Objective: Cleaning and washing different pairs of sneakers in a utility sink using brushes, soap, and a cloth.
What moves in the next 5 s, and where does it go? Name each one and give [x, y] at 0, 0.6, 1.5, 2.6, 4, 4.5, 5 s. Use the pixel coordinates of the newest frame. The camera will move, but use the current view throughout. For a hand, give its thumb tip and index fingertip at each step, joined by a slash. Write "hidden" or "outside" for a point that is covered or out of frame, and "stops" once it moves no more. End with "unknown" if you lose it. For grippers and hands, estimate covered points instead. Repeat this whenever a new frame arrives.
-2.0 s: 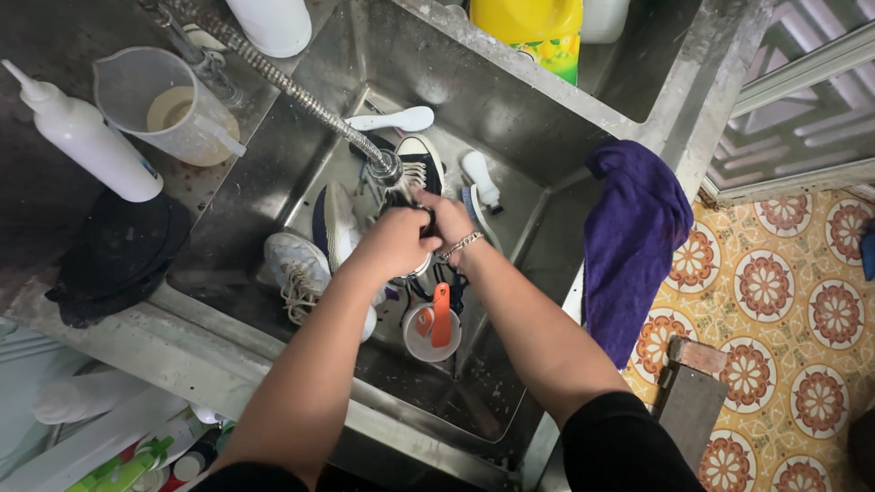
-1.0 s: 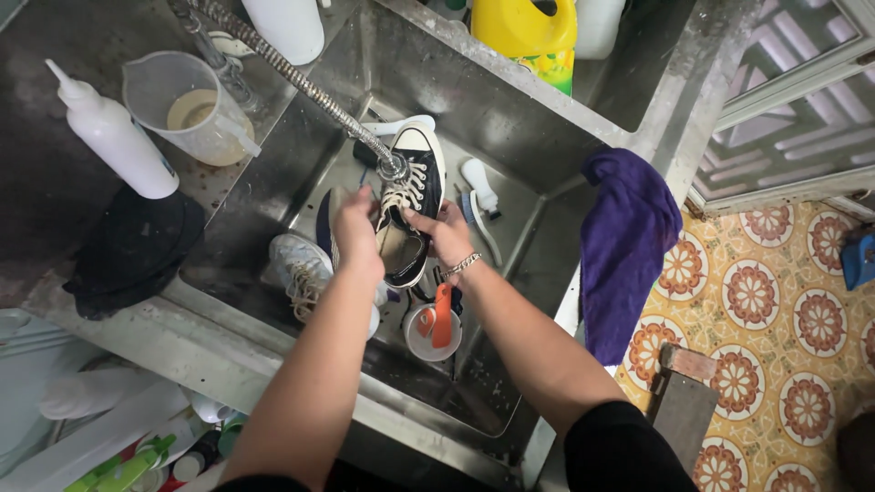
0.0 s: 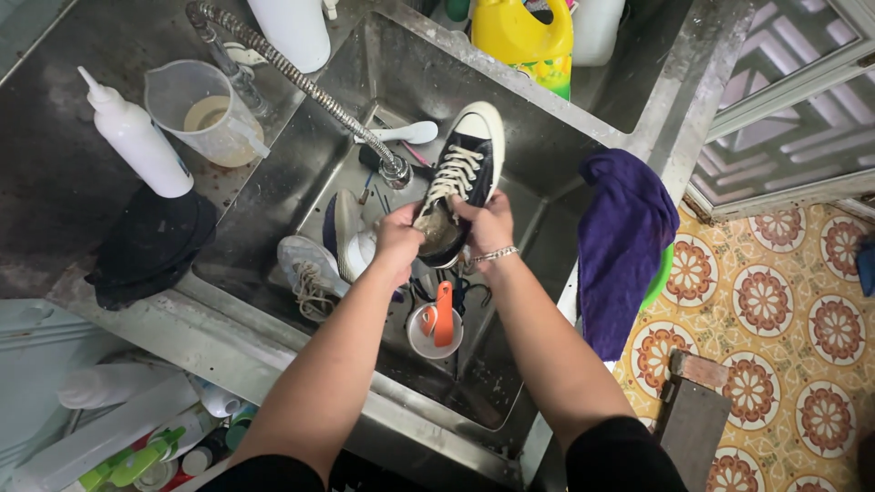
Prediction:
black canvas sneaker with white toe cap: [458, 184] [491, 222] [442, 292] [597, 385] hidden hidden hidden
white and purple sneaker with blue-stained toe: [312, 279] [312, 279] [312, 279] [312, 279] [312, 279] [299, 267] [339, 257]
left hand: [426, 235]/[436, 202] [461, 225]/[478, 220] [381, 253]/[388, 217] [573, 429]/[572, 338] [597, 426]/[567, 332] [372, 295]/[333, 267] [367, 279]/[340, 254]
right hand: [452, 200]/[464, 185] [482, 235]/[531, 207] [487, 362]/[477, 292] [614, 397]/[602, 388] unknown

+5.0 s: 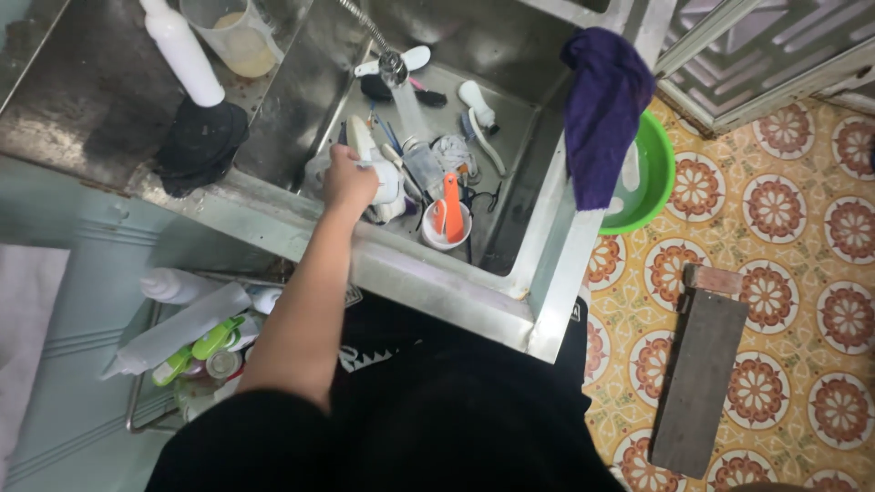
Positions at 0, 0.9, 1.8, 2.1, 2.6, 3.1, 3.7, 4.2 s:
white and purple sneaker with blue-stained toe: [350, 178] [467, 190] [440, 183] [452, 190] [464, 199] [491, 198] [509, 221] [463, 251]
left hand: [373, 182]/[348, 163] [452, 285]/[453, 279] [456, 237]/[439, 191] [468, 246]/[451, 204] [463, 236]/[448, 211] [479, 262]/[463, 219] [461, 274]/[476, 223] [430, 271]/[451, 255]
right hand: [841, 397]/[864, 378] [474, 218]/[464, 197] [455, 231]/[507, 170] [468, 215]/[489, 182] [476, 215]/[498, 192] [485, 227]/[487, 200] [545, 234]/[510, 208] [526, 241]/[545, 205]

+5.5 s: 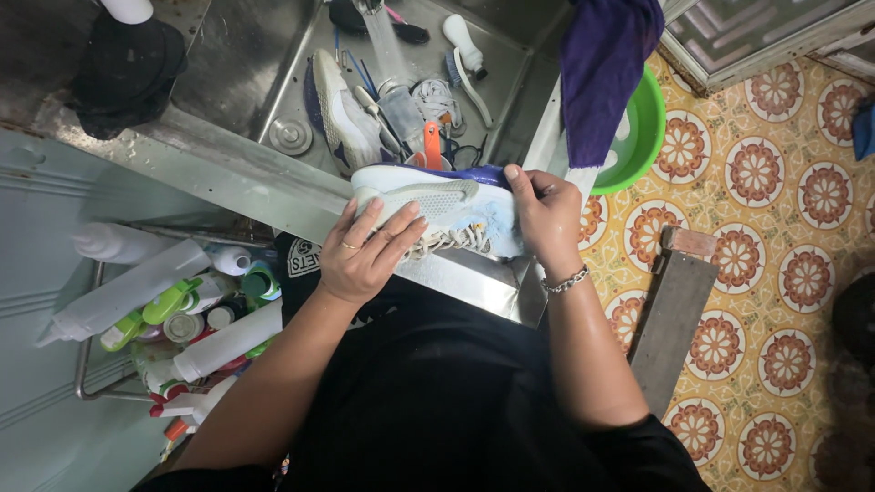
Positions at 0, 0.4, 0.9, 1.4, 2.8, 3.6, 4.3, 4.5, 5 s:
white and purple sneaker with blue-stained toe: [440, 212] [439, 209] [430, 216] [417, 211] [338, 106] stops
white sneaker with purple sole: [344, 113] [344, 113] [344, 113] [344, 113] [353, 119] [381, 121] [442, 108] [446, 112] [447, 113]
left hand: [410, 231]/[421, 217] [409, 228]/[418, 214] [408, 227]/[417, 215] [407, 230]/[415, 216] [376, 133]/[344, 130] [366, 103]/[379, 115] [437, 161]/[427, 118] [446, 163]/[431, 125] [440, 158]/[432, 121]
right hand: [510, 169]/[514, 186] [508, 167]/[508, 183] [484, 203]/[495, 174] [460, 198]/[493, 181] [495, 201]/[503, 175] [482, 195]/[492, 175] [442, 165]/[443, 151] stops

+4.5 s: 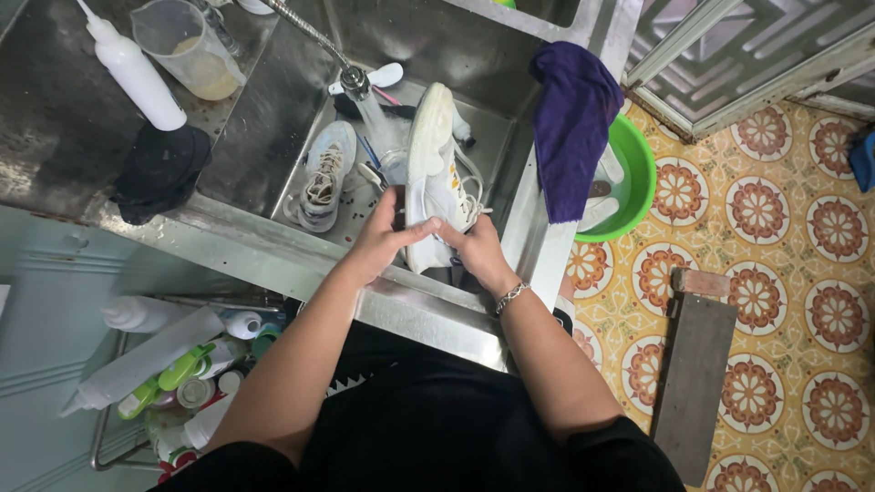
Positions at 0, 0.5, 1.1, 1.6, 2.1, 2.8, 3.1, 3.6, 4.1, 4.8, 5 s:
white sneaker with purple sole: [435, 178] [437, 180] [389, 181] [377, 186] [388, 190] [384, 191] [387, 189] [386, 189] [397, 192] [406, 185] [406, 187]
left hand: [434, 223]/[421, 190] [429, 219]/[423, 187] [414, 205]/[414, 195] [390, 190]/[387, 177] [423, 206]/[412, 180] [417, 197]/[407, 178] [418, 196]/[409, 183] [418, 197]/[409, 181] [422, 206]/[416, 184] [431, 201]/[422, 183] [429, 202]/[422, 185]
right hand: [438, 223]/[438, 209] [435, 225]/[437, 214] [433, 230]/[436, 194] [445, 209]/[451, 186] [428, 217]/[434, 193] [428, 207]/[426, 199] [432, 205]/[433, 206] [432, 207]/[429, 206] [425, 198]/[451, 156] [440, 177]/[442, 163] [442, 175]/[442, 164]

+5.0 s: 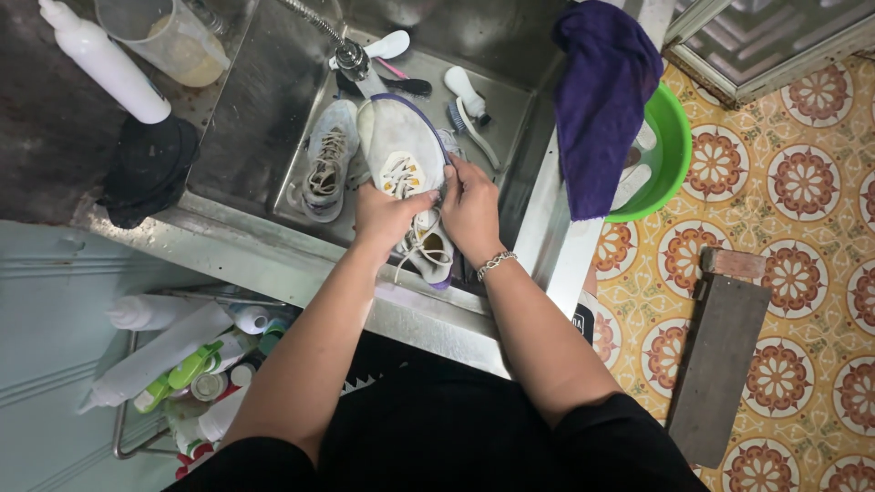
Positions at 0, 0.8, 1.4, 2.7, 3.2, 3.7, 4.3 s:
white sneaker with purple sole: [407, 183] [402, 182] [386, 180] [378, 150] [370, 158] [369, 157] [446, 168]
left hand: [434, 198]/[426, 179] [430, 195]/[422, 177] [377, 171]/[390, 160] [352, 153]/[389, 142] [391, 161]/[381, 146] [387, 156]/[374, 144] [443, 218]/[423, 145]
right hand: [448, 169]/[447, 156] [442, 169]/[445, 150] [445, 167]/[442, 136] [415, 199]/[419, 149] [415, 221]/[410, 170] [431, 220]/[411, 186] [468, 167]/[464, 166]

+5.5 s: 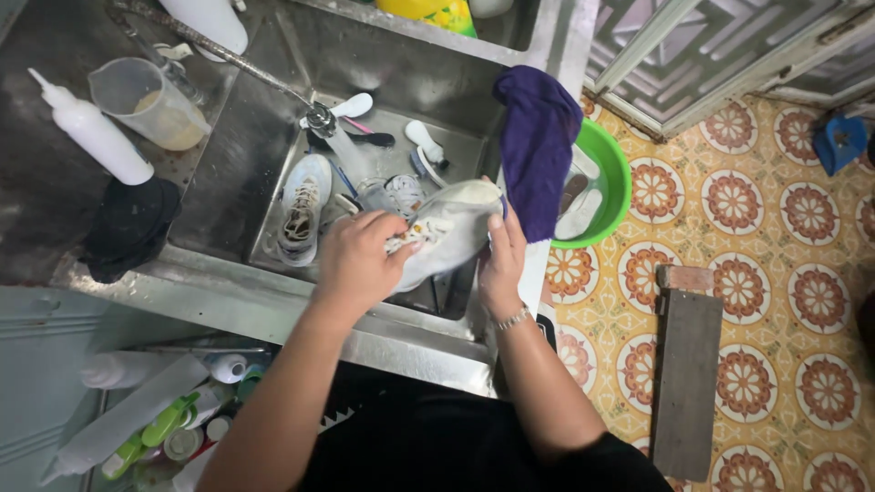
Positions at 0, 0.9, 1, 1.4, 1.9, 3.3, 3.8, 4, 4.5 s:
white sneaker with purple sole: [437, 235] [450, 303] [441, 307] [428, 309] [435, 310] [458, 316] [446, 299] [442, 286] [424, 290]
left hand: [418, 244]/[400, 233] [491, 280]/[502, 252] [490, 275]/[502, 252] [488, 283]/[500, 266] [493, 300]/[505, 279] [452, 325]/[441, 330] [429, 264]/[423, 269] [422, 200]/[421, 219] [381, 191]/[387, 201]
right hand: [495, 218]/[488, 183] [493, 275]/[487, 262] [496, 276]/[488, 262] [517, 278]/[496, 288] [525, 271]/[501, 282] [480, 282]/[482, 277] [473, 274]/[484, 246] [448, 284]/[470, 212] [427, 283]/[446, 213]

